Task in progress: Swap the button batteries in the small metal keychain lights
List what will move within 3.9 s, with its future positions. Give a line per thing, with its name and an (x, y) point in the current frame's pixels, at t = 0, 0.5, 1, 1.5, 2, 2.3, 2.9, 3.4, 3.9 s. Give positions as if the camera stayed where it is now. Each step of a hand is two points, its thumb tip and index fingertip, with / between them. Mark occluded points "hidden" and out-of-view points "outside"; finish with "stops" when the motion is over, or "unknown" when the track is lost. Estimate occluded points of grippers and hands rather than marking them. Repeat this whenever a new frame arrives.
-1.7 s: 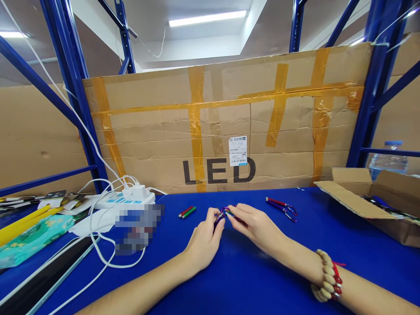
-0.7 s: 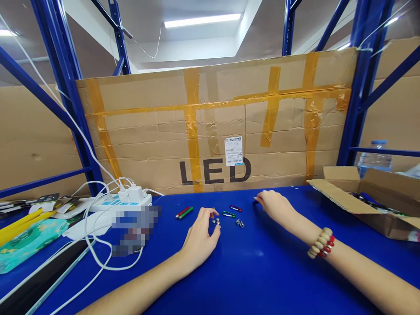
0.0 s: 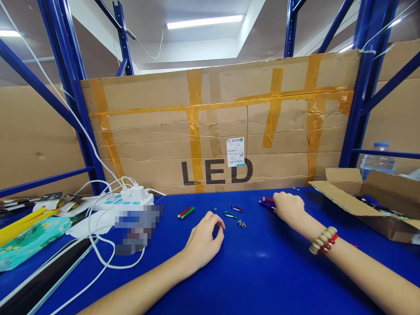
green keychain light body: (188, 213) hidden hidden hidden (211, 210) (215, 213) (215, 224) (216, 225) (219, 223)
silver button battery: hidden (221, 227) (221, 227) (223, 230) (225, 232) (225, 232) (223, 216) (222, 215) (222, 220)
left hand: (219, 230)/(225, 230) (203, 218)/(201, 207) (203, 219)/(207, 212) (206, 218)/(209, 210) (211, 213)/(216, 204) (215, 216)/(218, 214) (222, 220)/(219, 229) (224, 223)/(221, 231) (224, 224)/(223, 228)
right hand: (281, 204)/(276, 204) (249, 204)/(248, 205) (227, 234)/(219, 231) (226, 234)/(223, 235) (225, 235)/(225, 232) (225, 235)/(225, 233) (229, 217)/(224, 217) (229, 219)/(221, 218) (227, 222)/(222, 225)

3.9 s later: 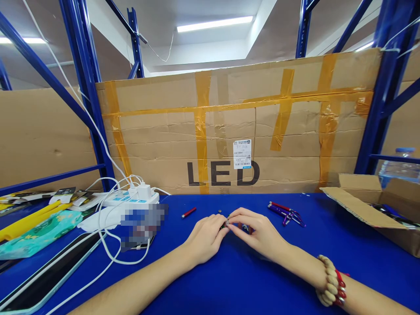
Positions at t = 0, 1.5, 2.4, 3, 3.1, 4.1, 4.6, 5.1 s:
green keychain light body: (224, 226) (221, 231) (222, 231) (224, 221) (225, 222) (215, 214) (215, 216) (199, 204)
left hand: (229, 226)/(227, 231) (227, 228)/(225, 232) (229, 230)/(226, 235) (224, 224)/(225, 229) (225, 224)/(226, 231) (219, 215)/(218, 224) (219, 215)/(218, 224) (202, 201)/(206, 210)
right hand: (232, 225)/(227, 228) (229, 236)/(229, 237) (229, 237)/(230, 235) (233, 219)/(231, 220) (233, 221)/(230, 222) (225, 242)/(221, 220) (227, 240)/(224, 227) (230, 232)/(228, 233)

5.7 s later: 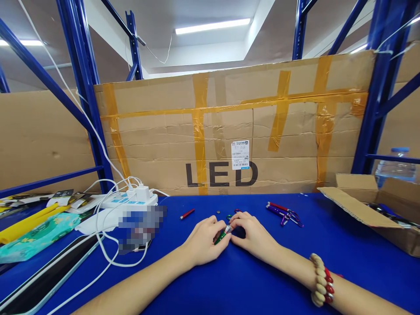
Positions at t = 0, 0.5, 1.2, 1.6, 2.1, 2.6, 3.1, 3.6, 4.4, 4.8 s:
green keychain light body: (221, 235) (219, 224) (220, 226) (220, 228) (219, 230) (219, 230) (219, 230) (219, 224) (220, 227) (220, 227)
silver end cap with chain: hidden (246, 228) (246, 228) (246, 228) (246, 228) (246, 228) (246, 228) hidden hidden (229, 224)
silver button battery: (228, 228) (227, 218) (225, 222) (225, 224) (225, 225) (225, 226) (225, 224) hidden hidden hidden
left hand: (228, 234)/(223, 240) (223, 224)/(222, 230) (224, 226)/(225, 230) (225, 227)/(226, 230) (225, 229)/(226, 230) (225, 229)/(226, 231) (225, 228)/(226, 230) (223, 224)/(222, 226) (225, 226)/(224, 229) (226, 226)/(226, 229)
right hand: (230, 235)/(229, 234) (230, 220)/(227, 220) (229, 225)/(226, 225) (229, 226)/(227, 227) (228, 226)/(228, 229) (228, 227)/(229, 230) (229, 225)/(230, 228) (238, 224)/(243, 223) (237, 227)/(236, 228) (230, 225)/(229, 228)

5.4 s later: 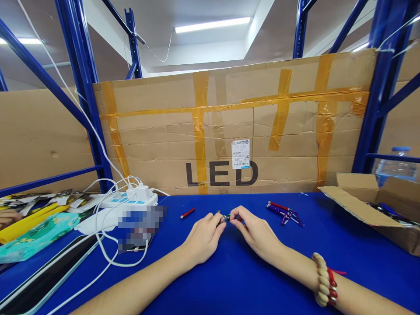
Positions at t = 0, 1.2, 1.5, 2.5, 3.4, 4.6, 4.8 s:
green keychain light body: (222, 220) (222, 229) (222, 229) (222, 228) (227, 234) (222, 237) (221, 232)
silver end cap with chain: (228, 218) (228, 223) (228, 224) (229, 224) (235, 233) (234, 239) (234, 244)
left hand: (223, 222)/(223, 229) (227, 227)/(226, 232) (227, 227)/(226, 232) (228, 229)/(226, 232) (231, 236)/(229, 241) (232, 241)/(229, 237) (229, 233)/(228, 230)
right hand: (233, 219)/(232, 222) (230, 221)/(233, 224) (230, 221)/(232, 224) (231, 218)/(232, 226) (234, 233)/(240, 233) (225, 230)/(233, 240) (226, 227)/(230, 233)

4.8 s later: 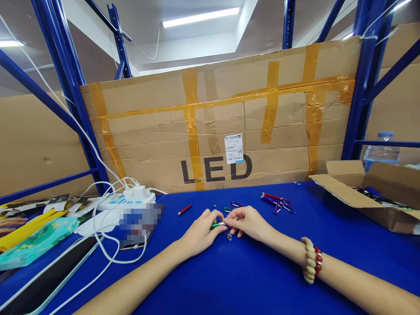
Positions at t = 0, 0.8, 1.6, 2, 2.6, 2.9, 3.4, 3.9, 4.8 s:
green keychain light body: (217, 225) (212, 217) (221, 222) (222, 226) (221, 222) (219, 221) (222, 224) (220, 220) (221, 225)
silver end cap with chain: (229, 234) hidden (227, 221) (226, 225) (224, 219) (224, 218) (226, 222) (224, 218) (225, 224)
left hand: (224, 225)/(223, 222) (216, 217)/(216, 216) (222, 223)/(226, 226) (222, 227)/(226, 228) (223, 226)/(228, 225) (223, 224)/(226, 225) (222, 227)/(227, 226) (221, 221)/(227, 221) (222, 227)/(228, 228)
right hand: (220, 219)/(226, 225) (224, 231)/(226, 230) (225, 220)/(228, 223) (224, 225)/(229, 228) (222, 217)/(230, 226) (223, 217)/(229, 223) (221, 224)/(229, 230) (221, 217)/(225, 217) (221, 224)/(229, 230)

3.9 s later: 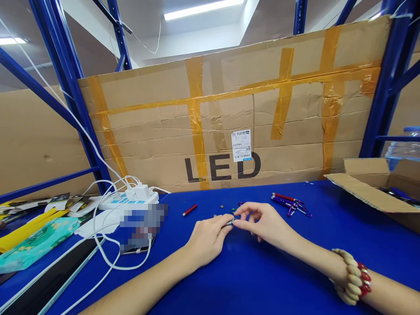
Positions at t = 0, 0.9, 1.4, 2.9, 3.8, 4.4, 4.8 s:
green keychain light body: (229, 223) (230, 230) (230, 228) (230, 226) (230, 231) stops
silver end cap with chain: (234, 221) (235, 228) (235, 227) (236, 226) (237, 232) stops
left hand: (229, 225)/(236, 224) (231, 232)/(237, 232) (231, 229)/(235, 229) (233, 230)/(240, 227) (233, 232)/(236, 234) (234, 234)/(236, 240) (232, 233)/(235, 240)
right hand: (231, 222)/(234, 221) (231, 229)/(239, 235) (231, 224)/(246, 236) (232, 226)/(241, 237) (241, 227)/(241, 231) (242, 227)/(240, 236) (233, 228)/(244, 249)

